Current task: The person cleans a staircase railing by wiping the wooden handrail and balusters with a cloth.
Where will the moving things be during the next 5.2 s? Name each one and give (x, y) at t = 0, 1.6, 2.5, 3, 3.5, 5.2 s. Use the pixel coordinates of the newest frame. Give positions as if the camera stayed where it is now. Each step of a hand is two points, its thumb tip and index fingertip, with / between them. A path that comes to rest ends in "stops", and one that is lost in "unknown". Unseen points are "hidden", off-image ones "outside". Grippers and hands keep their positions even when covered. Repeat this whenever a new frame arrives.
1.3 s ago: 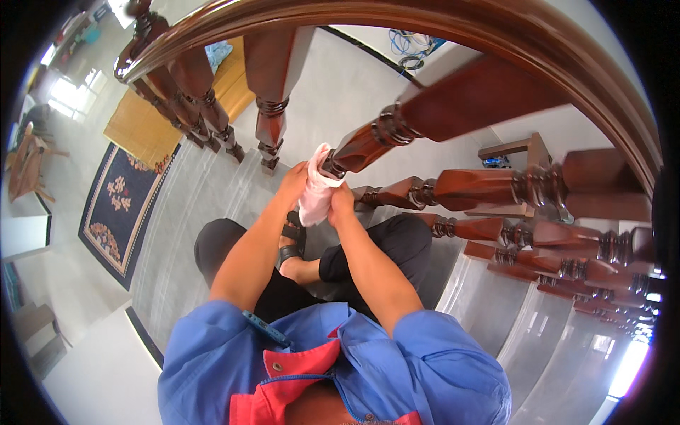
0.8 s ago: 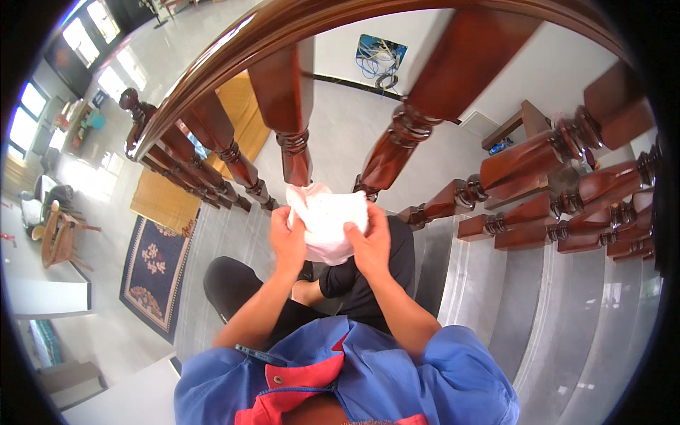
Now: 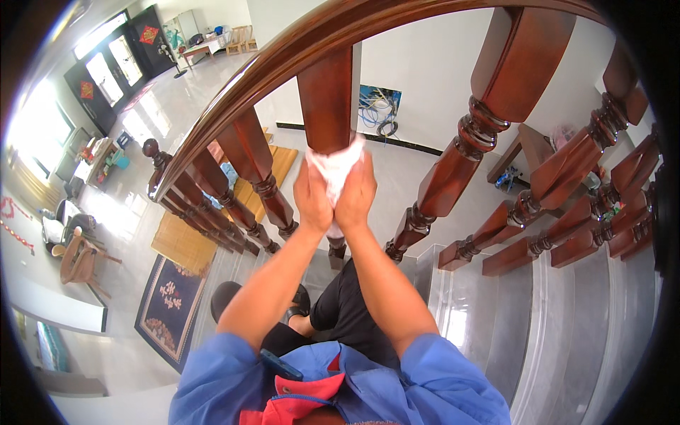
pink cloth: (335, 172) (506, 48) (213, 167) (310, 106) (503, 40) (269, 133)
left hand: (309, 162)/(321, 143) outside (189, 126)/(197, 120) (299, 10)/(312, 33) outside (206, 79)/(219, 77)

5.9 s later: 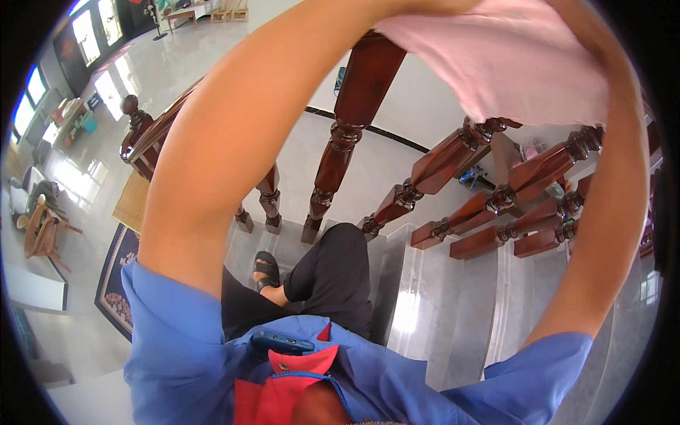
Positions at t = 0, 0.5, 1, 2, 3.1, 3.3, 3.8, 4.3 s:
pink cloth: (510, 62) (338, 79) (302, 79) (461, 168) (350, 259) (351, 256) (360, 260) (441, 235)
left hand: outside (300, 26)/(303, 18) (262, 79)/(253, 57) (483, 108)/(479, 89) (367, 221)/(365, 208) (370, 225)/(369, 208) (366, 236)/(365, 223) (440, 223)/(439, 204)
right hand: (545, 6)/(539, 5) outside/(368, 6) (336, 68)/(323, 41) (514, 118)/(493, 96) (383, 224)/(383, 210) (393, 205)/(384, 193) (367, 256)/(376, 244) (459, 226)/(463, 217)

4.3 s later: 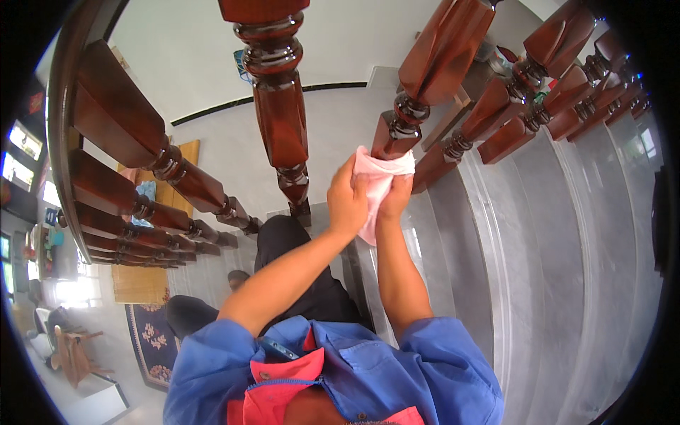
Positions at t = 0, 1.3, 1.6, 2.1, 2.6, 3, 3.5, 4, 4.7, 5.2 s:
pink cloth: (378, 183) (415, 126) (482, 16) (486, 53) (407, 132) (326, 95) (300, 4) (296, 179) (140, 125) (230, 209)
left hand: (366, 173)/(357, 151) (407, 101)/(389, 72) outside unknown
right hand: (397, 163)/(399, 148) (452, 108)/(450, 80) (528, 10)/outside unknown

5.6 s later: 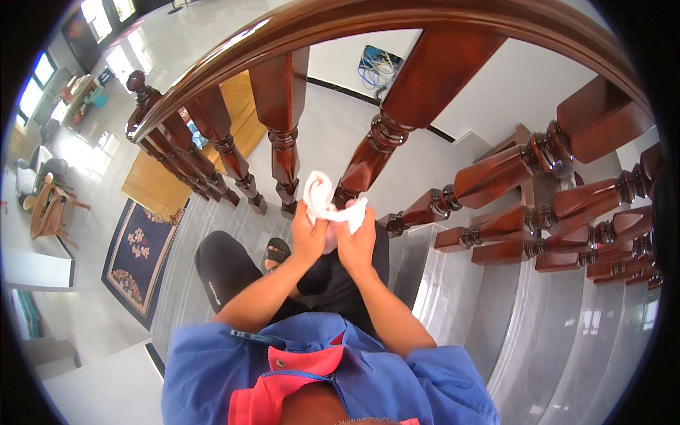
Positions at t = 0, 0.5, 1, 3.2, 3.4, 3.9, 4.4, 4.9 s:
pink cloth: (331, 208) (300, 94) (289, 144) hidden hidden (310, 49) (204, 86) (437, 15)
left hand: (322, 207)/(315, 193) (259, 80)/(269, 66) (276, 144)/(276, 126) unknown
right hand: (339, 214)/(357, 200) (319, 93)/(359, 72) (318, 119)/(302, 113) unknown

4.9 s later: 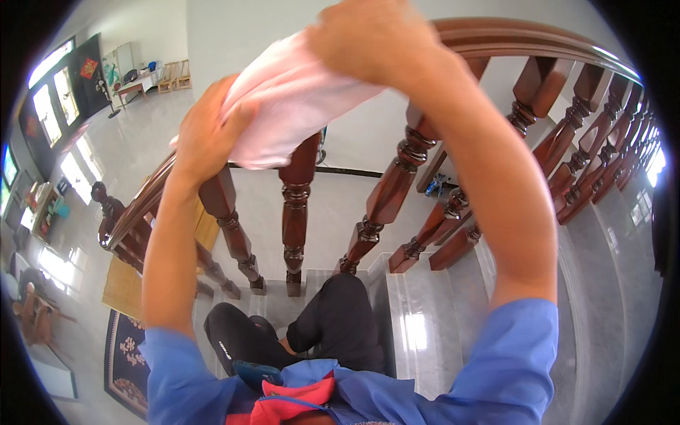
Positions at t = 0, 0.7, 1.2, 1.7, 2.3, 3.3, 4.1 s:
pink cloth: (292, 98) (435, 117) (415, 152) (363, 235) (345, 285) (407, 251) (453, 197)
left hand: (263, 99)/(251, 75) (422, 127)/(405, 88) (406, 136)/(395, 106) (371, 233)/(360, 204) (346, 267)/(339, 256) (417, 264)/(407, 234) (454, 205)/(445, 180)
right hand: (329, 30)/(351, 33) (472, 99)/(478, 75) (435, 121)/(446, 108) (375, 231)/(390, 210) (355, 261)/(360, 247) (412, 226)/(406, 222) (484, 193)/(463, 177)

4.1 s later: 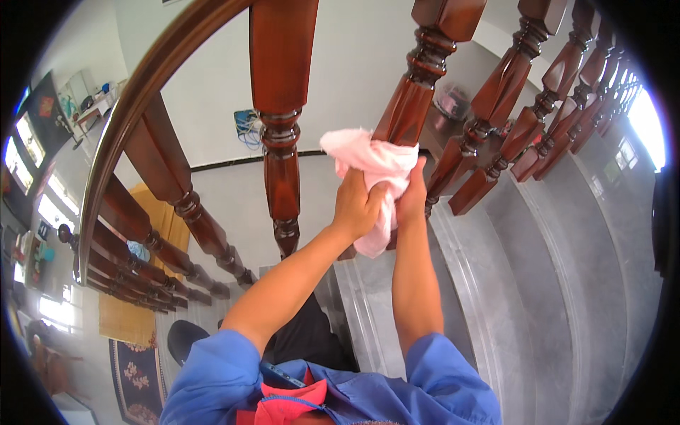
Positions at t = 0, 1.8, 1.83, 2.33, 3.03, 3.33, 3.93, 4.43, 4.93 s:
pink cloth: (379, 175) (279, 297) (279, 292) (296, 233) (290, 198) (291, 127) (289, 176) (292, 263) (289, 263)
left hand: (379, 185)/(366, 157) (251, 283)/(253, 271) (250, 279)/(252, 267) (269, 224)/(263, 216) (262, 198)/(250, 173) (261, 108)/(262, 85) (263, 156)/(279, 147) (278, 246)/(290, 239) (274, 256)/(273, 254)
right hand: (418, 163)/(392, 149) (303, 306)/(289, 275) (302, 301)/(292, 271) (322, 210)/(326, 190) (335, 186)/(337, 164) (323, 96)/(312, 74) (291, 152)/(308, 132) (290, 257)/(298, 237) (289, 261)/(303, 253)

